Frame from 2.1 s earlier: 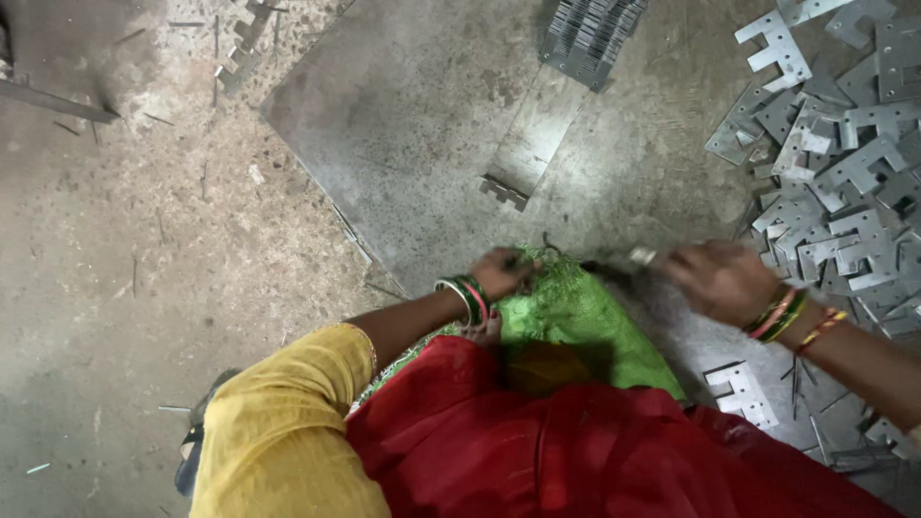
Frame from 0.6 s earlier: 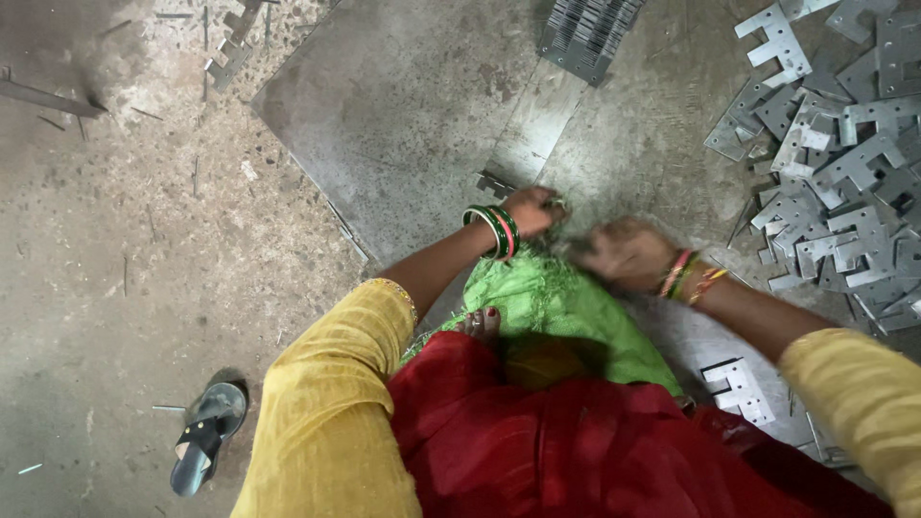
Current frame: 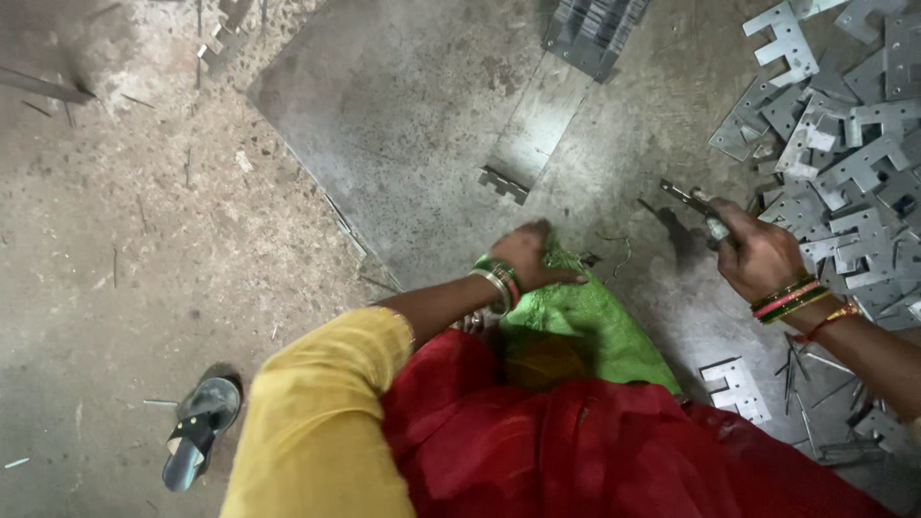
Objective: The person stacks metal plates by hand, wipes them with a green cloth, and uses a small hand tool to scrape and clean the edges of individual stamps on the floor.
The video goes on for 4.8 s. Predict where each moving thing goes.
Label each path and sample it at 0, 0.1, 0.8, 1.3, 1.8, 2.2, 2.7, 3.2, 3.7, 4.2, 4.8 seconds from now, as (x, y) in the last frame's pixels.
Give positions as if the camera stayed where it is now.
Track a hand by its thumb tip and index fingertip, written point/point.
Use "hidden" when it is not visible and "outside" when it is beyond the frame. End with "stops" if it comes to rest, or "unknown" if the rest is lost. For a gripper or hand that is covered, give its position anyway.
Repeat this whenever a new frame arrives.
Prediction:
wad of green sack fibres: (566, 208) (568, 208) (588, 208) (621, 214) (640, 155) (610, 213) (599, 223) (565, 192) (563, 198) stops
thin metal tool: (682, 194) (680, 194) (694, 190) (704, 187) (741, 264) (733, 267) (716, 256) hidden hidden hidden hidden
left hand: (581, 276)/(548, 242) (595, 273)/(564, 233) (598, 202)/(591, 185) (600, 219)/(612, 202) (638, 165)/(644, 147) (594, 222)/(616, 201) (582, 237)/(596, 210) (564, 204)/(559, 174) (566, 200)/(570, 180) (553, 212)/(562, 192) (549, 213)/(555, 190)
right hand: (729, 242)/(715, 200) (726, 241)/(711, 200) (568, 283)/(542, 272) (760, 231)/(738, 195) (788, 305)/(774, 272) (779, 319)/(771, 282) (765, 304)/(754, 268) (592, 285)/(565, 263) (540, 250)/(506, 242) (558, 262)/(527, 247) (547, 261)/(522, 247)

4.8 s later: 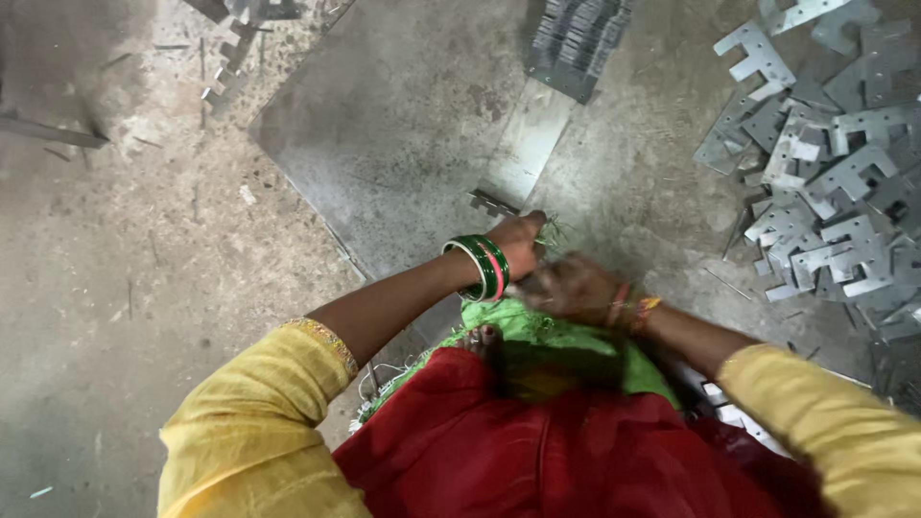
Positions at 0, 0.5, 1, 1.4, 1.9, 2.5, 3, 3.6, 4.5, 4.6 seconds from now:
wad of green sack fibres: (548, 235) (522, 86) (602, 172) (807, 201) outside outside outside outside outside outside
left hand: (537, 247)/(542, 225) (528, 90)/(508, 32) (625, 180)/(600, 167) (797, 210)/(808, 195) outside outside outside (915, 229)/outside (878, 225)/(896, 218) (872, 220)/(895, 213)
right hand: (539, 294)/(514, 281) (673, 259)/(636, 242) (783, 346)/(793, 289) (818, 243)/(864, 188) outside outside outside outside outside outside

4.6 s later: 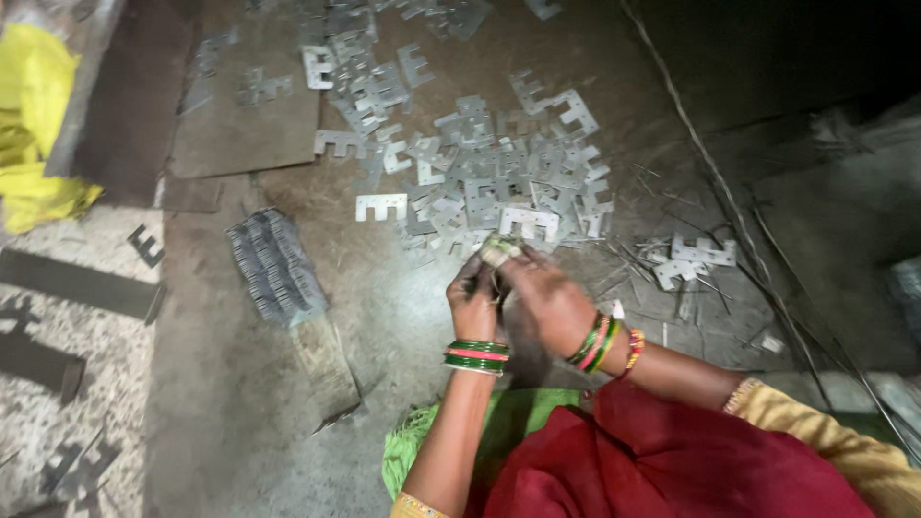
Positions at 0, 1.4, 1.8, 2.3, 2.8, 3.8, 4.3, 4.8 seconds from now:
wad of green sack fibres: (498, 250) (489, 243) (411, 232) (213, 313) outside hidden hidden hidden
left hand: (490, 263)/(495, 250) (486, 250)/(477, 235) (424, 227)/(421, 219) (223, 308)/(213, 301) (166, 375)/(134, 385) (173, 370)/(145, 379) (127, 315)/(103, 309) (574, 308)/(565, 288)
right hand: (529, 291)/(500, 250) (518, 257)/(524, 204) (443, 253)/(403, 230) (215, 320)/(172, 310) (14, 368)/outside (124, 168)/(107, 161) (563, 191)/(549, 172) (656, 303)/(635, 294)

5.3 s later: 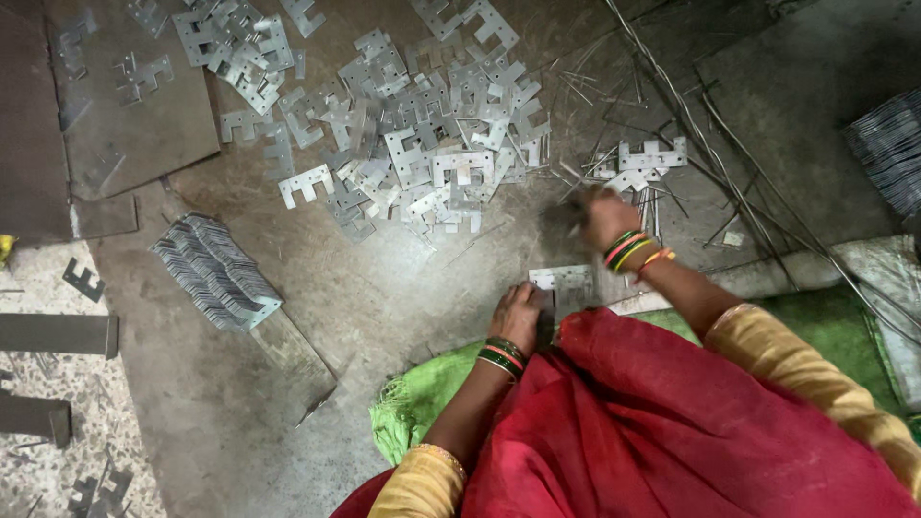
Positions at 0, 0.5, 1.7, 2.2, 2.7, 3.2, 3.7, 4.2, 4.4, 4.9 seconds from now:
E-shaped metal plate: (563, 283) (577, 280) (494, 279) (459, 289) stops
stack of E-shaped metal plates: hidden hidden hidden hidden hidden (433, 292) (427, 297) (423, 307) (424, 305) (420, 313)
left hand: (537, 310)/(544, 296) (555, 291)/(562, 269) (505, 290)/(485, 306) (475, 286)/(479, 293) (423, 286)/(438, 289) (396, 289)/(432, 271) (411, 286)/(411, 272) (393, 293)/(402, 275) (380, 300)/(424, 280) (390, 301)/(396, 283)
right hand: (580, 222)/(579, 201) (655, 218)/(647, 209) (474, 190)/(459, 159) (480, 193)/(465, 164) (498, 205)/(477, 198) (494, 194)/(465, 194) (471, 242)/(458, 225) (461, 236)/(446, 235) (442, 257)/(418, 244) (458, 243)/(447, 227)

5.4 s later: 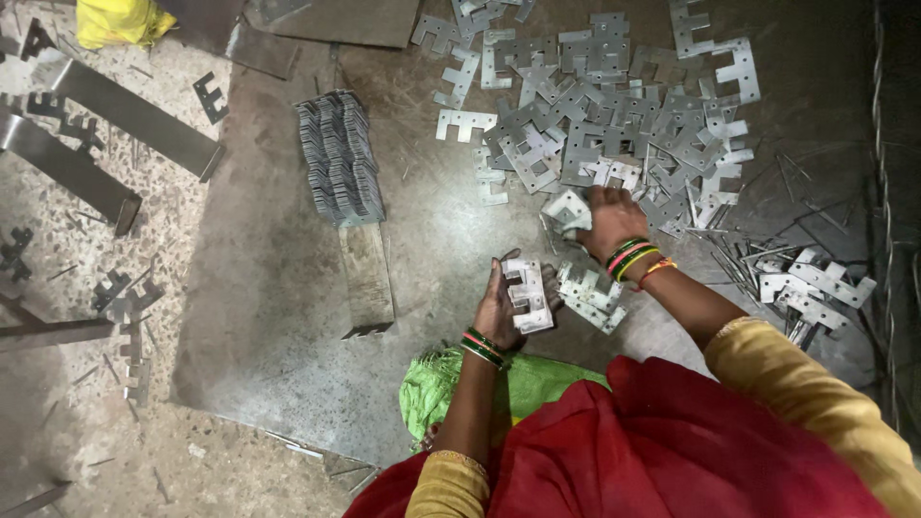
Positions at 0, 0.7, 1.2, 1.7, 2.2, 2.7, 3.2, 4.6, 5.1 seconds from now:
stack of E-shaped metal plates: (527, 295) (521, 294) (525, 286) (521, 284) (531, 293) (548, 279) (555, 286) (561, 294) (568, 289)
left hand: (492, 261)/(522, 253) (490, 265)/(513, 251) (477, 264)/(527, 262) (482, 260)/(526, 256) (482, 258)/(527, 257) (543, 284)/(544, 257) (530, 259)/(566, 263) (533, 260)/(571, 263) (543, 266)/(573, 259)
right hand: (577, 234)/(589, 194) (585, 231)/(571, 210) (576, 244)/(568, 228) (591, 249)/(585, 206) (589, 274)/(571, 253) (657, 245)/(648, 224) (663, 239)/(655, 214) (649, 267)/(649, 238) (642, 251)/(633, 230)

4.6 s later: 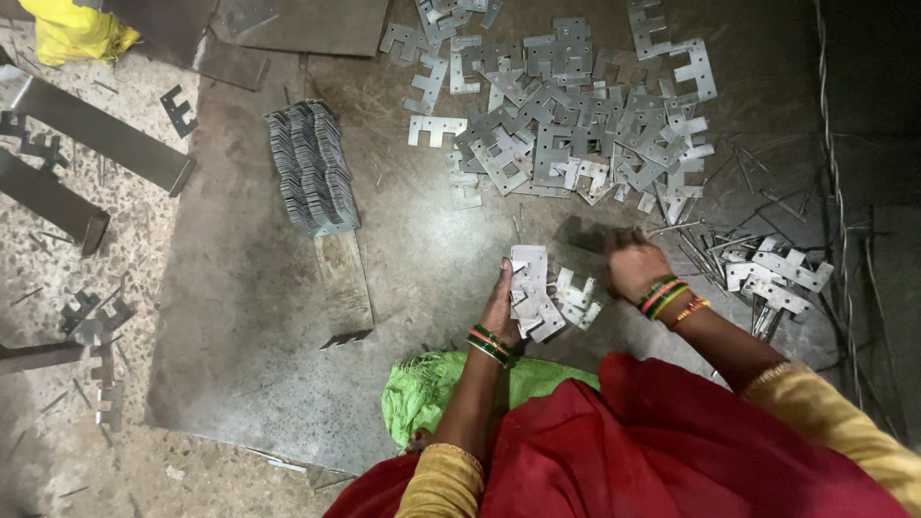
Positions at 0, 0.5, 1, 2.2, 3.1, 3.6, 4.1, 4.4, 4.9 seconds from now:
stack of E-shaped metal plates: (532, 294) (539, 288) (534, 288) (562, 293) (550, 295) (548, 293) (557, 298) (558, 290) (563, 295)
left hand: (504, 261)/(541, 263) (513, 266)/(542, 259) (501, 262)/(537, 260) (541, 268)/(553, 261) (550, 269)/(554, 261) (546, 268)/(559, 271) (558, 274)/(575, 280) (547, 268)/(569, 269) (560, 273)/(581, 279)
right hand: (616, 264)/(615, 236) (608, 249)/(598, 228) (656, 198)/(658, 195) (621, 266)/(623, 226) (680, 227)/(677, 210) (691, 195)/(667, 185) (700, 193)/(665, 180) (714, 201)/(696, 197) (637, 210)/(670, 171)

